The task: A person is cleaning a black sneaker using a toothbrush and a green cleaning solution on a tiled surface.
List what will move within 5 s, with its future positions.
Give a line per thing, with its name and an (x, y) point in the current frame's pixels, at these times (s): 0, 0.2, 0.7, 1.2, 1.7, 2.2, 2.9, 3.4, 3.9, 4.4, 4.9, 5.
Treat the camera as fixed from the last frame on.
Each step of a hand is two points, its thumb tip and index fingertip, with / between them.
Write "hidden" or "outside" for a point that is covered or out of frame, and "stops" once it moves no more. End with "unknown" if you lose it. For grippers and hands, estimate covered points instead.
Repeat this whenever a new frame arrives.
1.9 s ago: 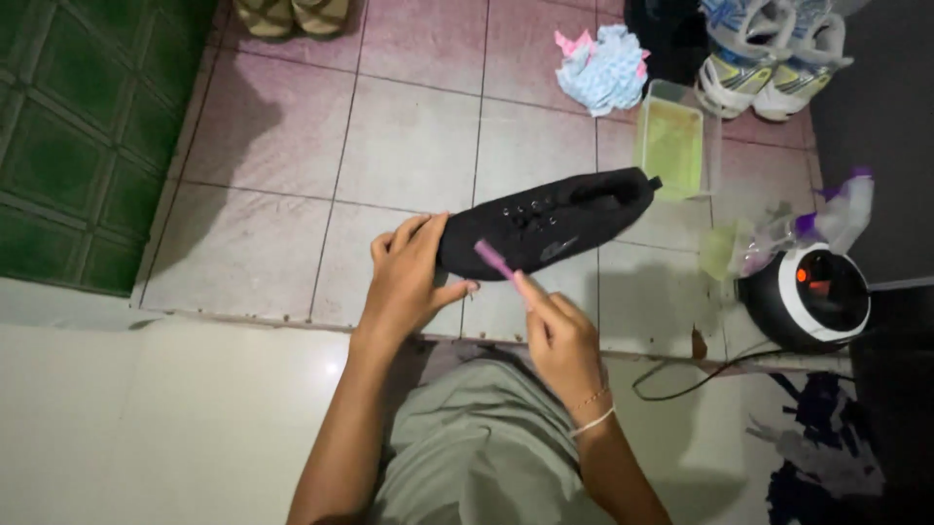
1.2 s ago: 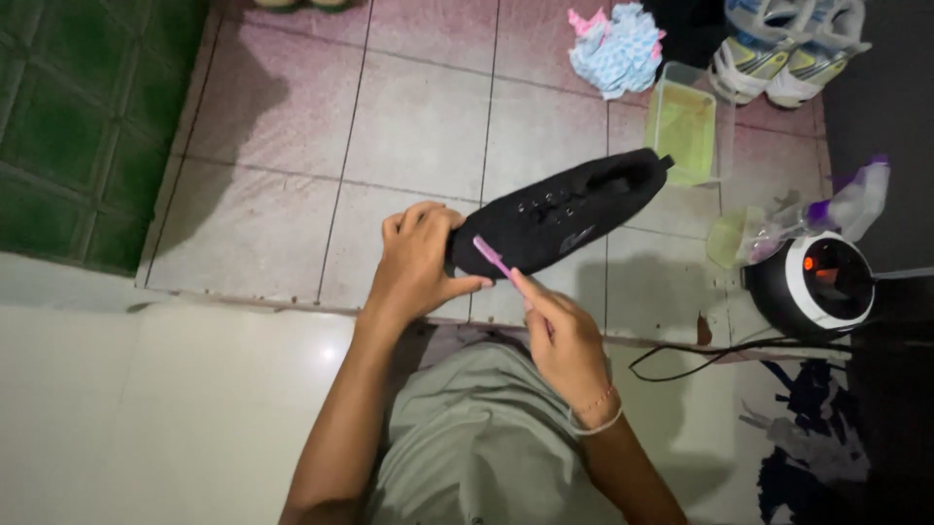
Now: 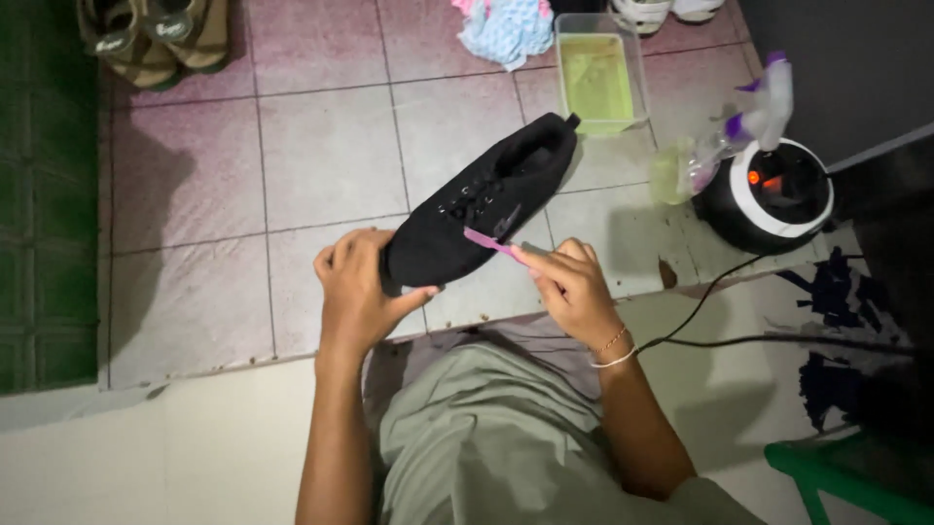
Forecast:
black sneaker: (480, 206) (476, 219) (479, 214) (491, 234) (521, 245) (533, 246) (514, 235) (512, 233) (508, 232) (457, 212) stops
pink toothbrush: (506, 249) (579, 188) (623, 136) (519, 262) (549, 247) (647, 123) (629, 125) (583, 236) (542, 252) (632, 116) (590, 162) (593, 156)
left hand: (433, 298)/(394, 238) (437, 296)/(403, 228) (437, 295)/(399, 221) (442, 310)/(411, 250) (479, 323)/(462, 284) (480, 325)/(470, 288) (473, 311)/(447, 287) (472, 316)/(461, 288) (475, 316)/(462, 286) (455, 294)/(404, 271) (469, 304)/(431, 268) (472, 310)/(435, 268)
right hand: (537, 269)/(516, 245) (588, 219)/(579, 185) (616, 164)/(618, 129) (546, 294)/(533, 263) (574, 298)/(556, 261) (646, 159)/(649, 121) (633, 160)/(639, 123) (608, 257)/(593, 224) (568, 285)/(548, 252) (637, 156)/(630, 106) (594, 182)/(595, 149) (594, 182)/(596, 149)

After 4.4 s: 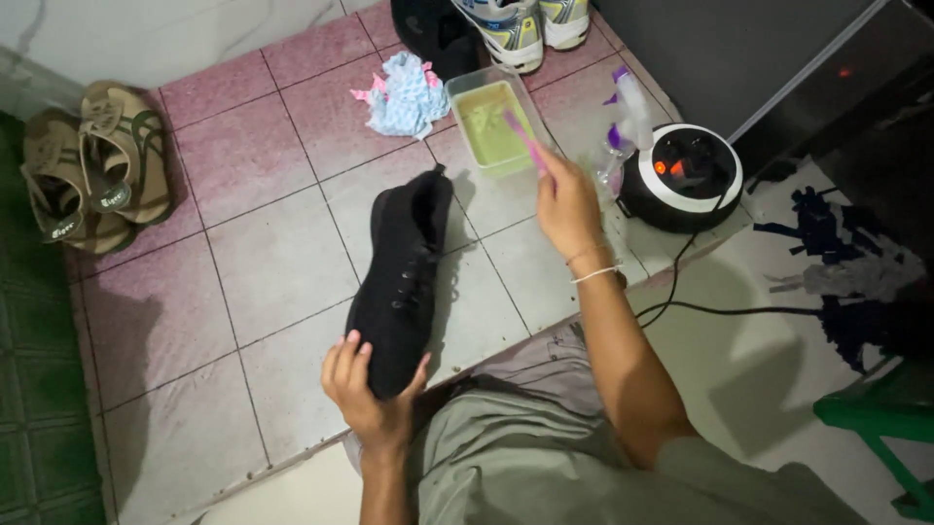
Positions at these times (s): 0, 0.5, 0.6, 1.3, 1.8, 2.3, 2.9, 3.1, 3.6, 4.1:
pink toothbrush: (531, 147) (509, 197) (511, 190) (528, 156) (525, 162) (497, 192) (462, 336) (467, 345) (535, 148) (513, 188)
left hand: (424, 354)/(365, 351) (441, 359)/(390, 339) (446, 363)/(395, 338) (457, 370)/(430, 341) (429, 368)/(415, 346) (427, 365)/(418, 346) (452, 383)/(402, 352) (454, 379)/(403, 348) (416, 254)/(386, 227) (419, 256)/(402, 257)
right hand: (549, 179)/(527, 139) (519, 213)/(510, 185) (521, 212)/(511, 184) (540, 185)/(532, 156) (545, 190)/(528, 155) (511, 205)/(496, 181) (482, 331)/(461, 326) (489, 337)/(468, 333) (548, 183)/(533, 151) (527, 202)/(514, 176)

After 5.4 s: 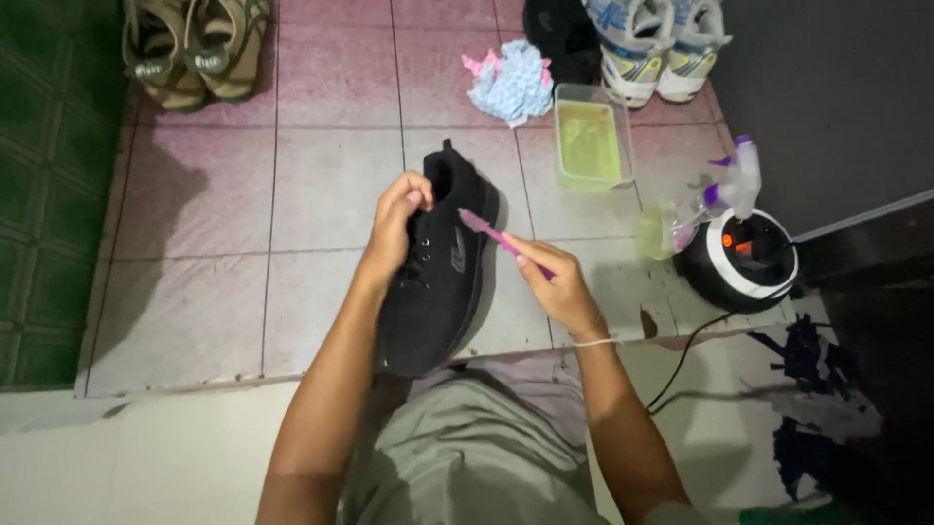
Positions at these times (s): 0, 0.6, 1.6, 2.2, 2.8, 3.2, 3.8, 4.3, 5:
pink toothbrush: (504, 241) (468, 270) (608, 186) (603, 185) (583, 196) (505, 246) (494, 281) (483, 324) (511, 286)
left hand: (416, 190)/(429, 196) (408, 192)/(431, 200) (415, 196)/(429, 210) (424, 202)/(431, 206) (421, 193)/(433, 212) (404, 192)/(429, 216) (411, 194)/(439, 217) (421, 197)/(442, 216) (444, 210)/(447, 221)
right hand: (518, 259)/(503, 236) (498, 284)/(475, 264) (614, 214)/(617, 181) (605, 211)/(607, 181) (586, 220)/(584, 196) (518, 275)/(506, 260) (516, 309)/(491, 294) (503, 342)/(479, 334) (542, 316)/(533, 314)

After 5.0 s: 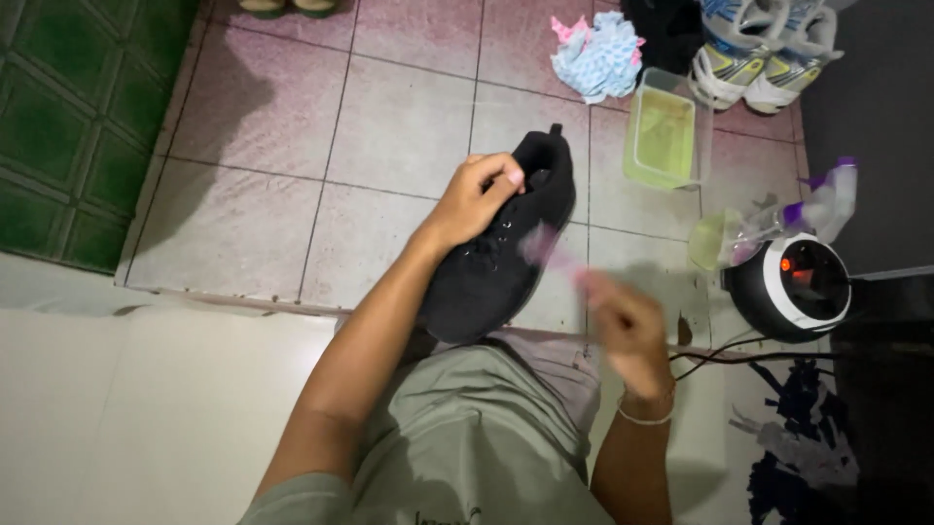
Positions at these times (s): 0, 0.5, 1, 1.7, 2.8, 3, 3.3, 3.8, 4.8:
black sneaker: (499, 241) (498, 187) (499, 194) (493, 193) (506, 198) (505, 199) (507, 196) (504, 200) (495, 192)
pink toothbrush: (569, 267) (679, 177) (545, 254) (531, 288) (670, 182) (673, 187) (673, 181) (676, 188) (537, 272)
left hand: (524, 174)/(522, 187) (520, 139)/(511, 144) (499, 149)/(491, 155) (501, 152)/(492, 159) (503, 149)/(497, 161) (501, 151)/(496, 162) (501, 157)/(497, 163) (498, 156)/(494, 161) (493, 144)/(495, 156)
right hand: (594, 303)/(586, 298) (662, 213)/(671, 183) (555, 259)/(544, 247) (550, 289)/(542, 284) (665, 217)/(675, 184) (667, 216)/(676, 189) (661, 211)/(670, 184) (663, 215)/(674, 188) (550, 273)/(541, 266)

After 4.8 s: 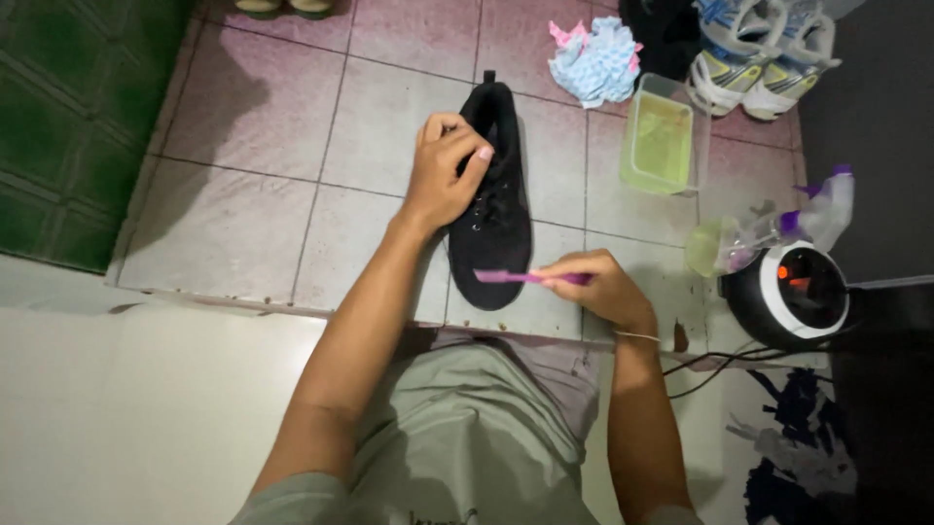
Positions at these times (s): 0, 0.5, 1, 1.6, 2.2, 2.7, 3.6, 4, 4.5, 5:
black sneaker: (490, 195) (491, 196) (489, 200) (504, 201) (504, 202) (484, 218) (485, 232) (486, 232) (489, 236) (488, 242)
pink toothbrush: (531, 277) (538, 273) (537, 272) (668, 197) (694, 188) (566, 200) (548, 238) (547, 234) (542, 249) (680, 191)
left hand: (489, 148)/(490, 159) (492, 152)/(490, 165) (491, 152)/(490, 164) (494, 151)/(494, 159) (497, 151)/(494, 164) (475, 150)/(478, 169) (480, 144)/(485, 182) stops
right hand: (544, 278)/(536, 271) (546, 284)/(536, 275) (545, 280)/(538, 273) (663, 232)/(669, 208) (686, 219)/(694, 191) (572, 225)/(565, 205) (556, 253)/(547, 238) (555, 247)/(550, 230) (552, 254)/(546, 239) (679, 218)/(687, 185)

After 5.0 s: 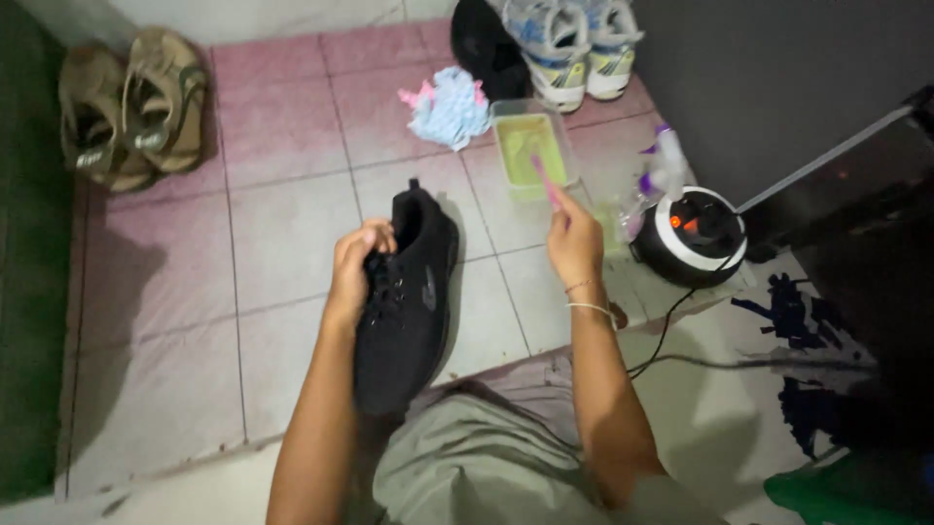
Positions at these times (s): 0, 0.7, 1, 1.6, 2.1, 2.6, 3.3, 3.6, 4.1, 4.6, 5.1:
pink toothbrush: (550, 187) (553, 186) (556, 178) (442, 295) (441, 293) (453, 264) (448, 330) (485, 243) (562, 182) (454, 277) (443, 353)
right hand: (561, 210)/(554, 180) (563, 216)/(561, 186) (561, 215)/(558, 186) (456, 293)/(445, 288) (453, 296)/(439, 286) (466, 282)/(451, 270) (461, 330)/(443, 323) (498, 261)/(491, 246) (562, 215)/(559, 184) (467, 285)/(452, 272) (466, 356)/(451, 356)

